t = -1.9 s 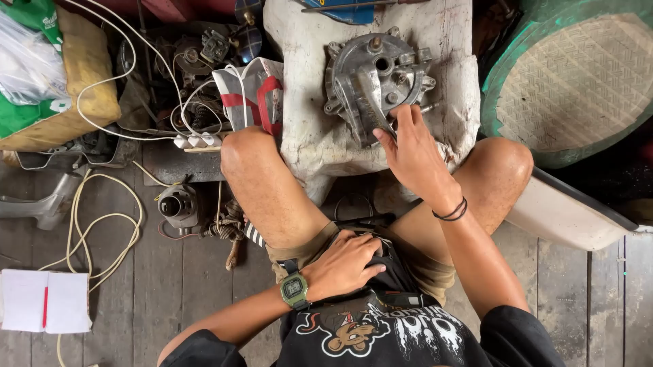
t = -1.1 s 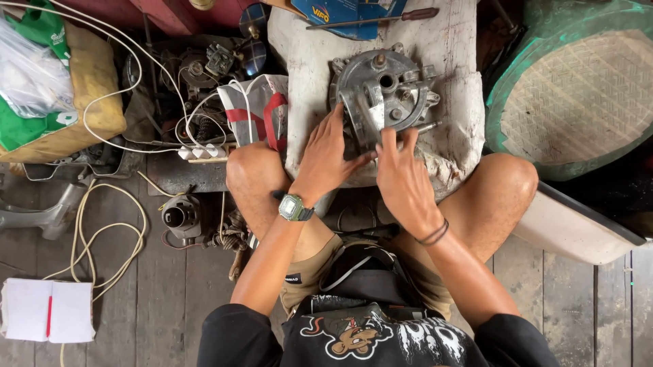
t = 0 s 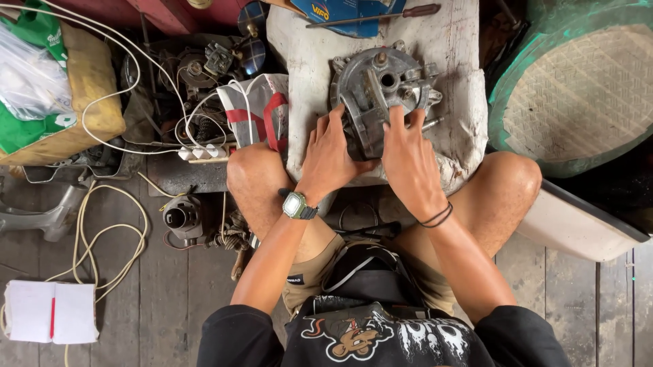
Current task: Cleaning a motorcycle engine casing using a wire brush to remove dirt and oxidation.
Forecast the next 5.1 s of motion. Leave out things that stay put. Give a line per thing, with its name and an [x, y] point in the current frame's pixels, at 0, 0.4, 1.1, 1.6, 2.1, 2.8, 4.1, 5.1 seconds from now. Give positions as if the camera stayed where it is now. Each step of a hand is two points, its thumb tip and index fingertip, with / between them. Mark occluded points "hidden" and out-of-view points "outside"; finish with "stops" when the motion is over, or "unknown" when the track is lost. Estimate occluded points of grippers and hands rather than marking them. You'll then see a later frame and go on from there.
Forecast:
red-handled wire brush: [388, 119] [386, 144] [378, 126] [375, 124] [380, 123] [386, 140] [385, 143] [389, 154]
right hand: [391, 127]/[394, 117] [390, 151]/[392, 142] [382, 134]/[383, 129] [378, 131]/[383, 111] [383, 129]/[387, 118] [388, 146]/[392, 129] [384, 155]/[391, 144] [393, 163]/[396, 146]

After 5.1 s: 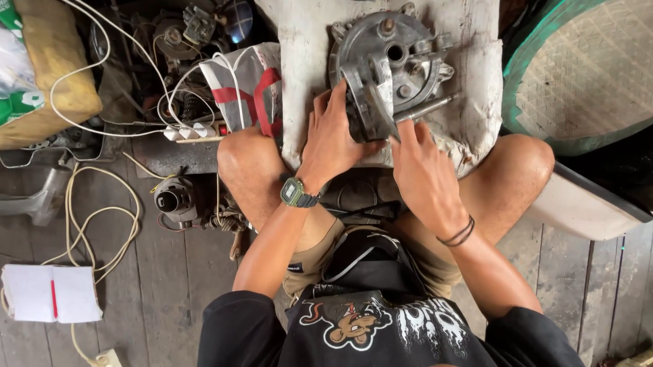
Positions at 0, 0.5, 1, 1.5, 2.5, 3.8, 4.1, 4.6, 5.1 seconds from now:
red-handled wire brush: [393, 131] [384, 118] [384, 96] [391, 105] [376, 83] [387, 112] [385, 113] [395, 124] [396, 122]
left hand: [388, 145]/[345, 78] [383, 139]/[347, 82] [380, 145]/[348, 80] [375, 148]/[352, 80] [380, 145]/[345, 78] [374, 144]/[346, 77] [370, 146]/[346, 77] [371, 144]/[348, 74] [371, 141]/[345, 74]
right hand: [396, 141]/[401, 122] [383, 131]/[392, 121] [382, 108]/[393, 101] [385, 121]/[393, 76] [375, 97]/[381, 53] [387, 128]/[392, 84] [387, 132]/[390, 88] [393, 139]/[399, 98] [394, 138]/[400, 98]

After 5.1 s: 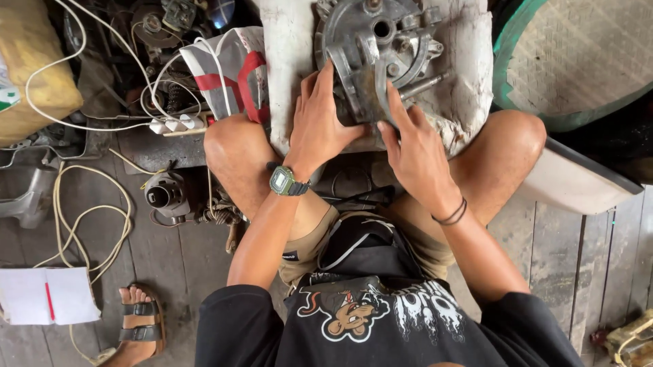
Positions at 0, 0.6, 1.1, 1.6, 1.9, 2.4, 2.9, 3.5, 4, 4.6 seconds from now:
red-handled wire brush: [386, 110] [389, 97] [390, 86] [395, 100] [395, 62] [404, 76] [398, 83] stops
grey metal engine casing: [375, 50] [374, 53] [376, 58] [368, 67] stops
left hand: [361, 130]/[331, 62] [364, 131]/[330, 60] [368, 131]/[334, 60] [372, 144]/[322, 88] [360, 246]/[371, 227] [346, 255]/[343, 245] [343, 266]/[343, 262] [360, 256]/[370, 251] [346, 257]/[339, 235] [355, 268]/[346, 257]
right hand: [384, 127]/[389, 85] [387, 114]/[394, 72] [388, 103]/[396, 56] [394, 116]/[399, 72] [398, 74]/[402, 38] [417, 91]/[426, 49] [377, 251]/[373, 246] [377, 257]/[339, 245] [360, 250]/[356, 247] [376, 244]/[364, 238]

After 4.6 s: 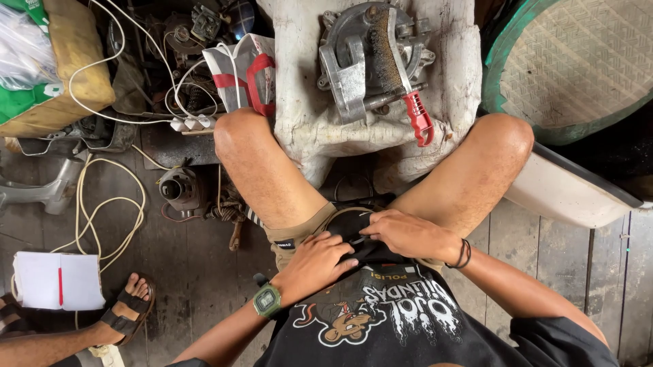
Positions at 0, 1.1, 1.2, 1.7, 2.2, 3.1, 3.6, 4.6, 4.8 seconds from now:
red-handled wire brush: [399, 75] [399, 75] [399, 75] [399, 75] [399, 75] [398, 44] [390, 43] [376, 94] [374, 62]
left hand: [354, 260]/[347, 251] [344, 233]/[345, 226] [349, 229]/[350, 222] [382, 222]/[377, 222] [336, 225]/[328, 237] [360, 215]/[355, 229] [348, 152]/[346, 132] [360, 111]/[326, 54] [354, 112]/[326, 54]
right hand: [376, 238]/[366, 232] [401, 242]/[391, 224] [398, 241]/[387, 222] [382, 214]/[383, 211] [383, 237]/[386, 233] [418, 73]/[430, 74] [388, 50]/[399, 20] [370, 109]/[385, 95] [374, 85]/[387, 82]

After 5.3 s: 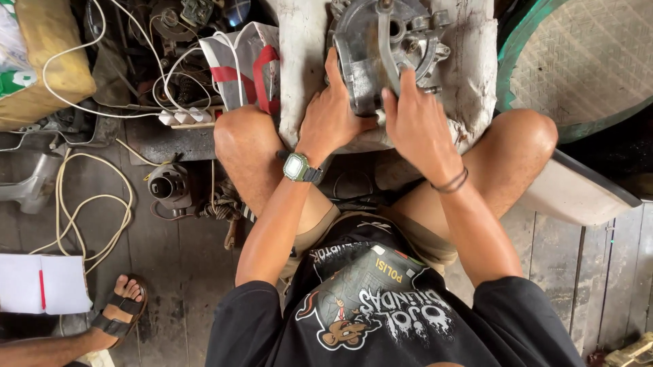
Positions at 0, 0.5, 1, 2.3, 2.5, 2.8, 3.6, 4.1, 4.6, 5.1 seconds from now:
red-handled wire brush: [390, 71] [384, 62] [386, 51] [376, 56] [376, 88] [380, 55] [444, 40] [441, 46] [446, 46] [476, 64]
left hand: [365, 112]/[329, 49] [364, 112]/[323, 42] [368, 111]/[322, 40] [364, 118]/[324, 44] [368, 115]/[326, 47] [371, 112]/[326, 48] [370, 113]/[323, 45] [361, 110]/[325, 30] [362, 105]/[319, 34] [388, 98]/[329, 51]
right hand: [390, 94]/[404, 80] [384, 80]/[398, 71] [389, 67]/[403, 50] [383, 74]/[396, 60] [382, 101]/[395, 96] [383, 80]/[398, 66] [444, 18]/[441, 25] [440, 32]/outside [442, 28]/[439, 29] [478, 38]/[478, 21]

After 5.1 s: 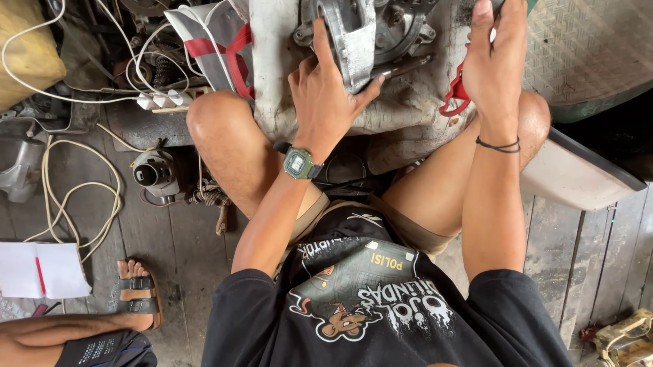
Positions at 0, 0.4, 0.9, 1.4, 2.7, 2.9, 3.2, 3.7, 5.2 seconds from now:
red-handled wire brush: [480, 36] [456, 50] [388, 61] [390, 41] [385, 65] [382, 45] [384, 63] [380, 62] [372, 22]
grey metal engine casing: [367, 26] [368, 30] [368, 34] [369, 26] [371, 17] [369, 14] [372, 15] stops
left hand: [382, 76]/[316, 23] [375, 94]/[317, 20] [364, 100]/[320, 21] [369, 99]/[316, 20] [373, 103]/[328, 23] [372, 98]/[327, 18] [379, 95]/[332, 21] [379, 96]/[341, 12] [372, 93]/[343, 18]
right hand: [483, 4]/outside [450, 55]/[456, 58] [380, 83]/[400, 71] [382, 63]/[400, 53] [386, 93]/[404, 82] [383, 71]/[401, 66] [383, 84]/[400, 75] [382, 86]/[398, 80] [366, 51]/[383, 48]

